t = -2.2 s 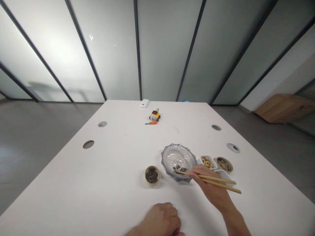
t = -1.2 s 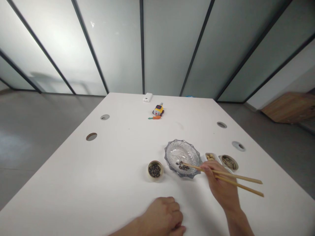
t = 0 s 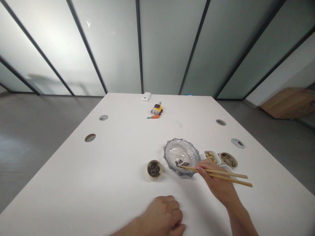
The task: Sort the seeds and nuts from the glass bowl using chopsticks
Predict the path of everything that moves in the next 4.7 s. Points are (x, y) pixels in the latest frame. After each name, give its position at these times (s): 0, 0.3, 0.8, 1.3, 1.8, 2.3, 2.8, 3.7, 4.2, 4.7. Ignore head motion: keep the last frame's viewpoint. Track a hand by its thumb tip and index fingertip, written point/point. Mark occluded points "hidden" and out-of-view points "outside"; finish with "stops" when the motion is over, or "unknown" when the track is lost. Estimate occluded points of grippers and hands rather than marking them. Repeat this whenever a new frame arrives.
pair of wooden chopsticks: (214, 174) (211, 174) (213, 173) (212, 173) (210, 172) (206, 169) (206, 172) (208, 175) stops
small dark seed: hidden hidden hidden hidden (173, 162) (172, 161) (160, 161) hidden hidden hidden
right hand: (196, 166)/(195, 171) (194, 166)/(193, 170) (196, 166)/(194, 170) (195, 165)/(192, 170) (193, 165)/(190, 168) (193, 161)/(189, 165) (195, 164)/(188, 167) (191, 166)/(188, 170) stops

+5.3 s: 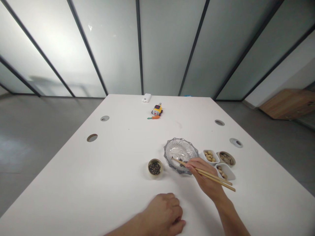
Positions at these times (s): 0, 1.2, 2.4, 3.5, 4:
pair of wooden chopsticks: (204, 173) (212, 170) (201, 183) (213, 173) (211, 173)
right hand: (188, 164)/(186, 168) (196, 162)/(194, 165) (186, 173)/(180, 176) (196, 165)/(194, 168) (194, 165)/(193, 169)

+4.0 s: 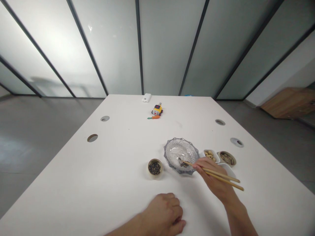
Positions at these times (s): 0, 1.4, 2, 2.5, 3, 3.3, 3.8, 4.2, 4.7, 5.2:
pair of wooden chopsticks: (211, 172) (214, 170) (217, 167) (219, 169) (216, 168) (215, 168) (214, 169) (222, 173) (225, 172) (216, 169)
right hand: (194, 165)/(193, 169) (197, 163)/(195, 164) (201, 160)/(200, 163) (202, 161)/(200, 162) (199, 161)/(198, 163) (199, 161)/(197, 162) (199, 162)/(197, 163) (202, 161)/(198, 162) (205, 162)/(201, 164) (198, 163)/(196, 166)

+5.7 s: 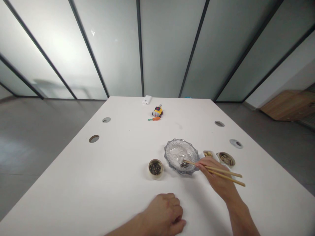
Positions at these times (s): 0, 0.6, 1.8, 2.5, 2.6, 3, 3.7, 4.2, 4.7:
pair of wooden chopsticks: (214, 170) (207, 181) (210, 173) (210, 174) (210, 173) (201, 183) (213, 171) (212, 172) (209, 173)
right hand: (197, 164)/(196, 167) (190, 171)/(185, 173) (194, 166)/(191, 169) (193, 167)/(191, 170) (194, 166)/(192, 169) (186, 173)/(182, 175) (196, 165)/(194, 168) (194, 166)/(193, 168) (193, 167)/(193, 169)

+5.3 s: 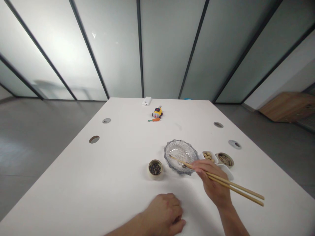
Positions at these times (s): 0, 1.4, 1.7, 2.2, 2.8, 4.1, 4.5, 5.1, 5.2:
pair of wooden chopsticks: (215, 178) (214, 173) (211, 172) (210, 173) (214, 173) (213, 173) (203, 185) (213, 170) (212, 170)
right hand: (194, 168)/(190, 170) (195, 166)/(195, 171) (194, 167)/(193, 169) (193, 167)/(192, 170) (196, 164)/(195, 166) (196, 166)/(195, 169) (183, 176)/(181, 177) (197, 162)/(198, 166) (196, 162)/(197, 167)

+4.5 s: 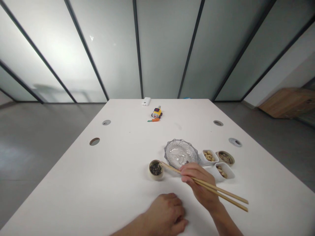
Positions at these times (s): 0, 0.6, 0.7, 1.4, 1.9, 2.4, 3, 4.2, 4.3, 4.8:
pair of wooden chopsticks: (203, 184) (213, 168) (213, 168) (212, 170) (217, 179) (223, 170) (215, 170) stops
right hand: (184, 175)/(181, 176) (197, 161)/(198, 165) (197, 161)/(197, 166) (197, 163)/(196, 166) (196, 166)/(193, 168) (204, 161)/(204, 165) (198, 164)/(198, 168) stops

